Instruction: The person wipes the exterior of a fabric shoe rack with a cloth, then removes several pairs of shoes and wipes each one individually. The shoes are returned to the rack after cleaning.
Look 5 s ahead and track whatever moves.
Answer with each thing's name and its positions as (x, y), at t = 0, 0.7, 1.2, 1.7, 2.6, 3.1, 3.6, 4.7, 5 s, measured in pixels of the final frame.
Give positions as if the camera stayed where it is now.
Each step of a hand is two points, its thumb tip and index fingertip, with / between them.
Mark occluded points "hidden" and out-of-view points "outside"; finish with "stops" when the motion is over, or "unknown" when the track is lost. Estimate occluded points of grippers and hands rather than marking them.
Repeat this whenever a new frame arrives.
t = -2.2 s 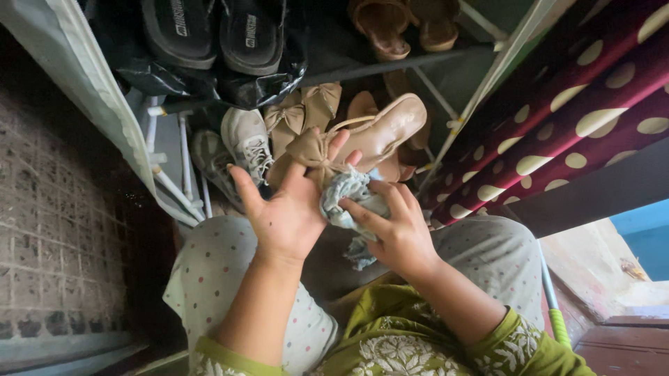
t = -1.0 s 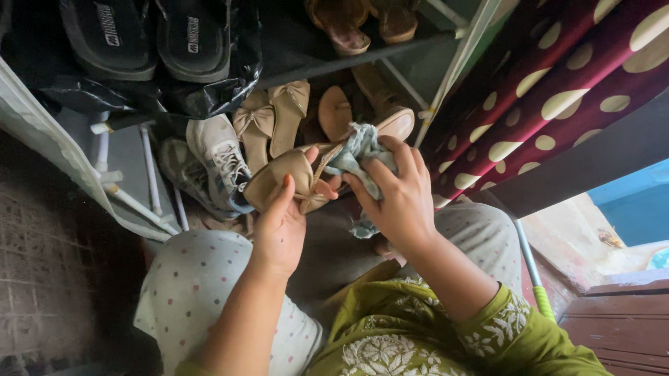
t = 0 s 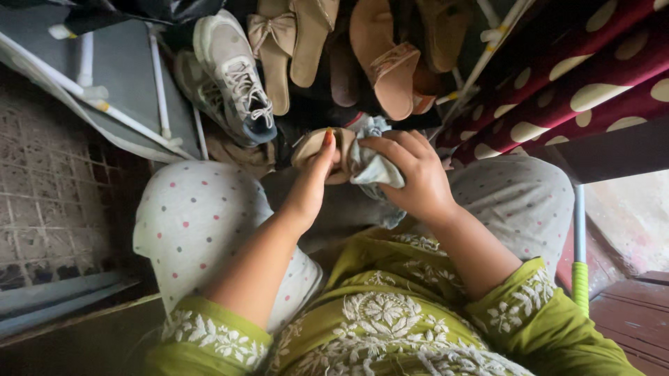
light blue cloth: (372, 162) (375, 159) (384, 167) (388, 159) (379, 161) (378, 172) (372, 168) (387, 149) (369, 169)
beige slingback sandal with bow: (332, 156) (338, 150) (348, 157) (345, 155) (338, 157) (336, 146) (325, 145) (332, 155) (325, 152)
left hand: (327, 140)/(352, 157) (352, 133)/(359, 136) (361, 136)/(369, 140) (349, 135)/(352, 154) (351, 145)/(355, 138) (341, 147)/(359, 146) (334, 146)/(355, 148) (338, 154)/(357, 146) (337, 146)/(354, 143)
right hand: (378, 181)/(368, 140) (365, 172)/(368, 133) (370, 177)/(374, 145) (376, 159)/(382, 135) (372, 168)/(378, 134) (378, 181)/(375, 150) (368, 178)/(368, 148) (375, 169)/(371, 138) (360, 184)/(361, 155)

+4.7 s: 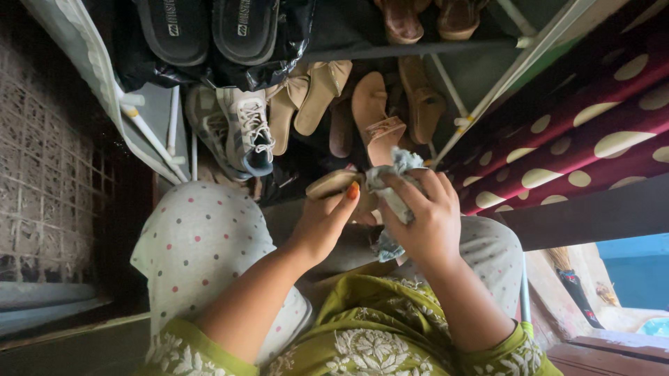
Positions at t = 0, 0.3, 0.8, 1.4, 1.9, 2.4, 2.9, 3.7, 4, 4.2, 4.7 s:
light blue cloth: (395, 191) (378, 206) (380, 209) (391, 183) (387, 191) (390, 190) (395, 189) (435, 173) (378, 194) (363, 202) (414, 184)
beige slingback sandal with bow: (345, 191) (336, 189) (335, 188) (348, 206) (341, 198) (344, 197) (345, 197) (372, 216) (341, 186) (350, 172) (322, 190)
left hand: (355, 190)/(363, 188) (352, 185)/(360, 185) (355, 190)/(363, 190) (369, 197)/(376, 197) (357, 192)/(368, 194) (357, 194)/(377, 197) (356, 197)/(374, 196) (329, 178)/(385, 201) (301, 166)/(367, 169) (263, 159)/(353, 160) (281, 162)/(322, 171)
right hand: (382, 207)/(384, 180) (369, 218)/(374, 193) (372, 222)/(374, 195) (385, 193)/(402, 169) (377, 218)/(389, 175) (379, 210)/(400, 171) (383, 211)/(405, 170) (415, 191)/(446, 155) (369, 220)/(391, 179) (351, 234)/(362, 191) (399, 203)/(425, 176)

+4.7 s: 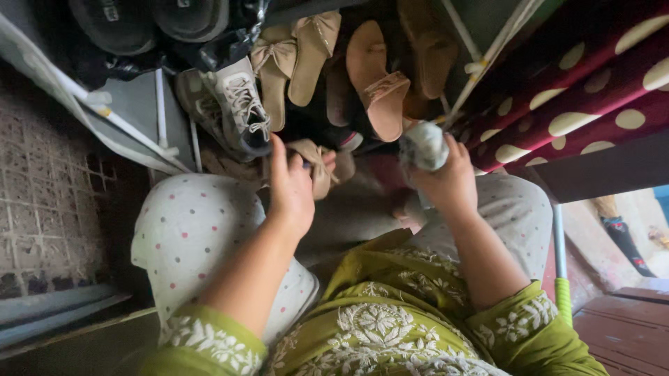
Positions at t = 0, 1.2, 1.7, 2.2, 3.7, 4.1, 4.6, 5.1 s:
light blue cloth: (423, 147) (424, 148) (432, 95) (425, 81) (569, 65) (404, 189) (398, 193) (403, 203)
beige slingback sandal with bow: (317, 167) (328, 216) (328, 216) hidden hidden hidden hidden hidden
beige slingback sandal with bow: hidden outside outside outside outside (365, 85) (385, 127) (356, 162)
left hand: (269, 142)/(319, 144) (335, 143)/(342, 146) (325, 130)/(327, 129) (343, 101)/(342, 94) outside (339, 174)/(321, 133) (362, 183)/(339, 138) (370, 183)/(355, 162)
right hand: (407, 170)/(435, 136) (410, 154)/(422, 128) (413, 113)/(432, 78) (408, 101)/(438, 55) (560, 84)/outside (401, 170)/(383, 136) (385, 172)/(383, 160) (392, 200)/(390, 174)

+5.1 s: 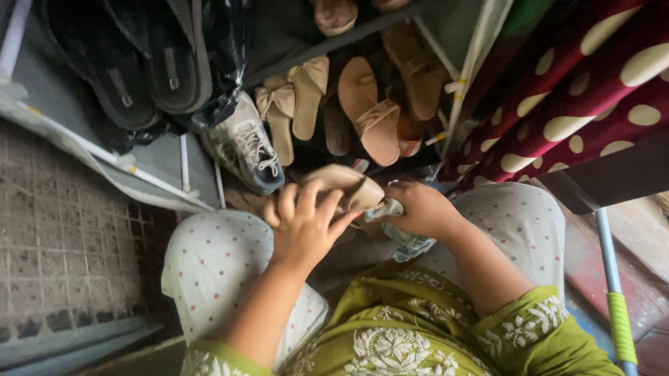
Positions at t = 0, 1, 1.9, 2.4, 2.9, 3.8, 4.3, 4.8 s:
light blue cloth: (397, 225) (413, 175) (372, 180) (355, 200) (383, 176) (363, 192) (358, 197) (354, 204)
beige slingback sandal with bow: (343, 191) (336, 192) (353, 208) (326, 201) (353, 204) (324, 193) (320, 190) (320, 190)
left hand: (354, 210)/(336, 193) (350, 196)/(331, 176) (365, 219)/(357, 206) (359, 215)/(354, 202) (359, 213)/(349, 199) (346, 210)/(344, 185) (346, 207)/(341, 180) (345, 205)/(339, 181)
right hand: (387, 222)/(383, 198) (407, 163)/(421, 144) (367, 202)/(362, 174) (362, 223)/(351, 189) (382, 206)/(376, 172) (373, 218)/(354, 191) (367, 219)/(347, 197) (367, 226)/(343, 205)

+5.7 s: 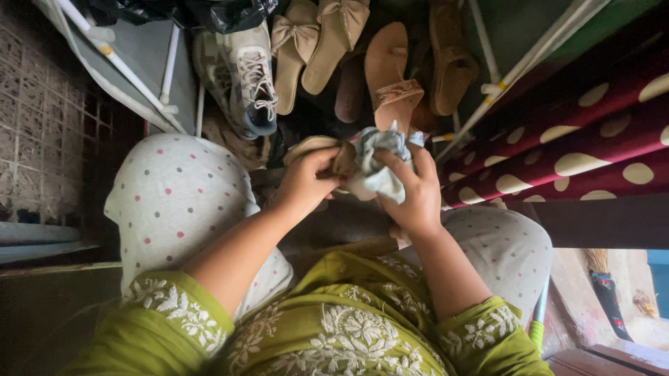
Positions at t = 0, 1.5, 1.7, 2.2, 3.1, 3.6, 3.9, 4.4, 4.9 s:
light blue cloth: (380, 162) (366, 164) (376, 160) (371, 164) (355, 174) (373, 162) (361, 168) stops
beige slingback sandal with bow: (337, 160) (324, 155) (331, 161) (330, 160) (317, 153) (328, 161) (322, 157) (319, 152) (319, 151)
right hand: (381, 195)/(378, 156) (365, 193)/(363, 157) (370, 194)/(373, 155) (371, 192)/(372, 152) (359, 204)/(354, 165) (370, 195)/(373, 155) (366, 197)/(360, 158) (362, 201)/(353, 166) (366, 202)/(359, 165)

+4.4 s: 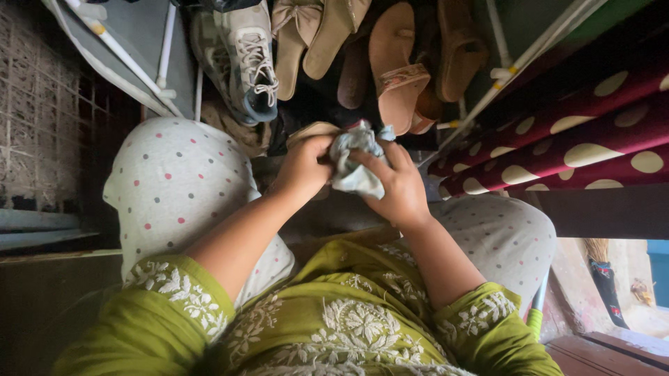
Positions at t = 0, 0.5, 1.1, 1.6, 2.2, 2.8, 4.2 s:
light blue cloth: (358, 160) (363, 159) (365, 156) (376, 151) (373, 153) (373, 154) (379, 149)
beige slingback sandal with bow: (320, 139) (320, 138) (320, 138) (333, 144) (332, 145) (333, 144) (336, 140)
left hand: (336, 170)/(346, 149) (338, 166)/(342, 142) (339, 166)/(346, 144) (333, 165)/(341, 137) (338, 164)/(347, 139) (336, 163)/(347, 136) (348, 163)/(353, 137)
right hand: (364, 190)/(355, 153) (368, 190)/(361, 153) (370, 191)/(363, 151) (376, 182)/(375, 140) (373, 183)/(371, 145) (375, 186)/(373, 143) (381, 183)/(379, 138)

